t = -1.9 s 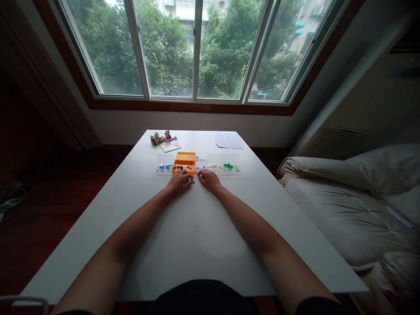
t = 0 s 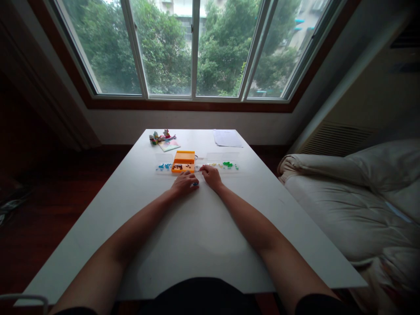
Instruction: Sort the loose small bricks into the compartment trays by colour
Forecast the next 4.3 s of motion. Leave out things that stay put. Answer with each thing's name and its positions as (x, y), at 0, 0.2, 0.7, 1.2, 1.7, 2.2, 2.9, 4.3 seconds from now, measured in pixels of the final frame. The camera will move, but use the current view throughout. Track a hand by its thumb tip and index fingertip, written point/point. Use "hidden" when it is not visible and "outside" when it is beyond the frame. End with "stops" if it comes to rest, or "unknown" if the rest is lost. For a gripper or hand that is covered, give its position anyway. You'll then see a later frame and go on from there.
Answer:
small blue brick: hidden hidden hidden (183, 165) (159, 162) hidden hidden hidden
left hand: (197, 187)/(198, 185) (196, 185)/(197, 186) (195, 184)/(198, 185) (182, 165)/(185, 166) (158, 162)/(159, 160) (175, 172)/(173, 172) (179, 186)/(180, 186) (179, 189)/(184, 190)
right hand: (205, 171)/(200, 171) (205, 171)/(200, 171) (205, 171)/(200, 171) (204, 172)/(200, 172) (204, 172)/(199, 172) (203, 173)/(198, 173) (197, 175)/(194, 174) (198, 175)/(195, 174)

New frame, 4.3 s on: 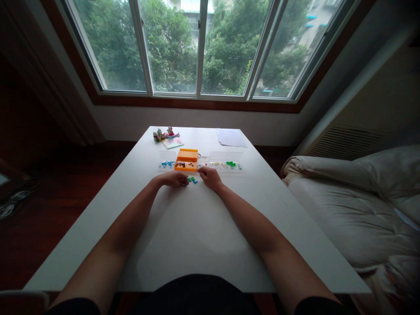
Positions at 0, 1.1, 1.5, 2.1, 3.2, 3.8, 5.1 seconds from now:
small blue brick: hidden (176, 194) (172, 179) (167, 160) hidden hidden hidden
left hand: (181, 187)/(186, 187) (174, 198)/(176, 194) (176, 194)/(178, 196) (163, 161)/(167, 159) (177, 177)/(179, 177) (184, 175)/(184, 175) (176, 178)/(177, 177)
right hand: (201, 173)/(198, 172) (201, 173)/(197, 173) (200, 174)/(197, 173) (200, 174)/(196, 173) (200, 174)/(197, 174) (200, 174)/(196, 174) (200, 188)/(200, 188)

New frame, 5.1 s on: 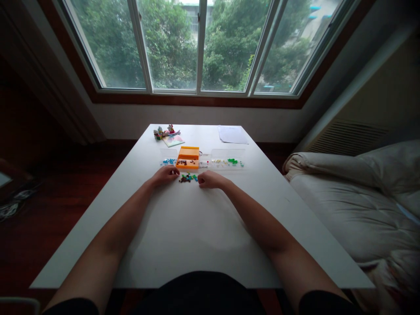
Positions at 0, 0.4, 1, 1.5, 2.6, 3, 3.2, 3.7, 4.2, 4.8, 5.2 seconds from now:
small white brick: hidden (200, 178) (216, 159) hidden hidden hidden hidden hidden hidden hidden hidden
left hand: (178, 176)/(179, 175) (182, 181)/(183, 178) (181, 178)/(182, 178) (185, 176)/(185, 177) (185, 176)/(189, 175) (181, 175)/(186, 174) stops
right hand: (202, 186)/(202, 186) (204, 180)/(202, 181) (218, 161)/(215, 158) (212, 166)/(208, 164) (200, 174)/(196, 175) (196, 180)/(191, 179) (196, 180)/(193, 179) (192, 182)/(187, 178) (196, 178)/(193, 178) (195, 182)/(193, 180) (194, 182)/(192, 182)

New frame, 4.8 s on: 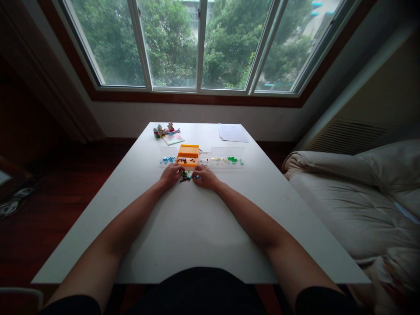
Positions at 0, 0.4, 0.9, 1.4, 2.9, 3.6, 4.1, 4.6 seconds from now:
small cream brick: hidden hidden (211, 159) (220, 157) hidden hidden hidden hidden
small green brick: hidden hidden hidden hidden hidden (195, 173) (204, 169) (232, 156)
right hand: (195, 180)/(192, 178) (194, 179)/(192, 180) (213, 160)/(212, 160) (221, 157)/(220, 157) (197, 175)/(193, 175) (199, 175)/(196, 176) (206, 168)/(204, 168) (234, 156)/(233, 154)

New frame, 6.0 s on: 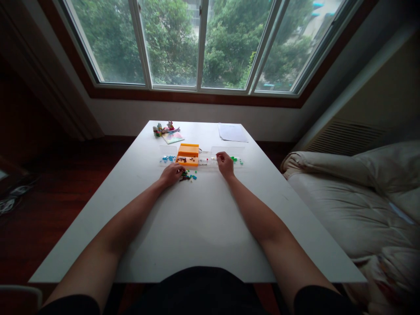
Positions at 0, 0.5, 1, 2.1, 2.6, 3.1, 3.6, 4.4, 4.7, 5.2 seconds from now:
small green brick: hidden hidden hidden (198, 169) (232, 155) hidden hidden hidden hidden hidden
left hand: (182, 172)/(186, 172) (182, 172)/(186, 172) (182, 171)/(184, 171) (182, 171)/(185, 171) (182, 171)/(185, 172) (184, 173)/(188, 173) (189, 175)/(193, 175) (190, 176)/(193, 175) (190, 176)/(192, 176) (183, 172)/(187, 172)
right hand: (219, 157)/(217, 156) (222, 158)/(219, 156) (196, 176)/(188, 171) (200, 169)/(198, 170) (234, 154)/(233, 153) (223, 157)/(221, 155) (210, 163)/(206, 162) (197, 175)/(196, 176) (207, 162)/(207, 162) (212, 160)/(209, 159)

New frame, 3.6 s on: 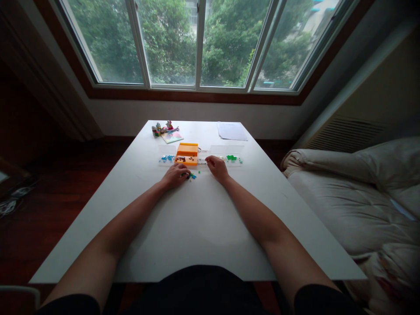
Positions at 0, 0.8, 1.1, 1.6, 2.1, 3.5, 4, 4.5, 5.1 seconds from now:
left hand: (188, 175)/(192, 174) (189, 175)/(192, 175) (189, 175)/(191, 175) (182, 171)/(186, 171) (178, 169)/(181, 169) (181, 174)/(182, 172) (179, 172)/(180, 172) (177, 167)/(179, 168) (177, 171)/(179, 170)
right hand: (209, 162)/(205, 161) (196, 174)/(195, 175) (206, 161)/(206, 161) (210, 159)/(208, 158) (191, 182)/(189, 181) (188, 182)/(184, 182) (190, 180)/(185, 180) (195, 171)/(192, 172) (222, 156)/(220, 152)

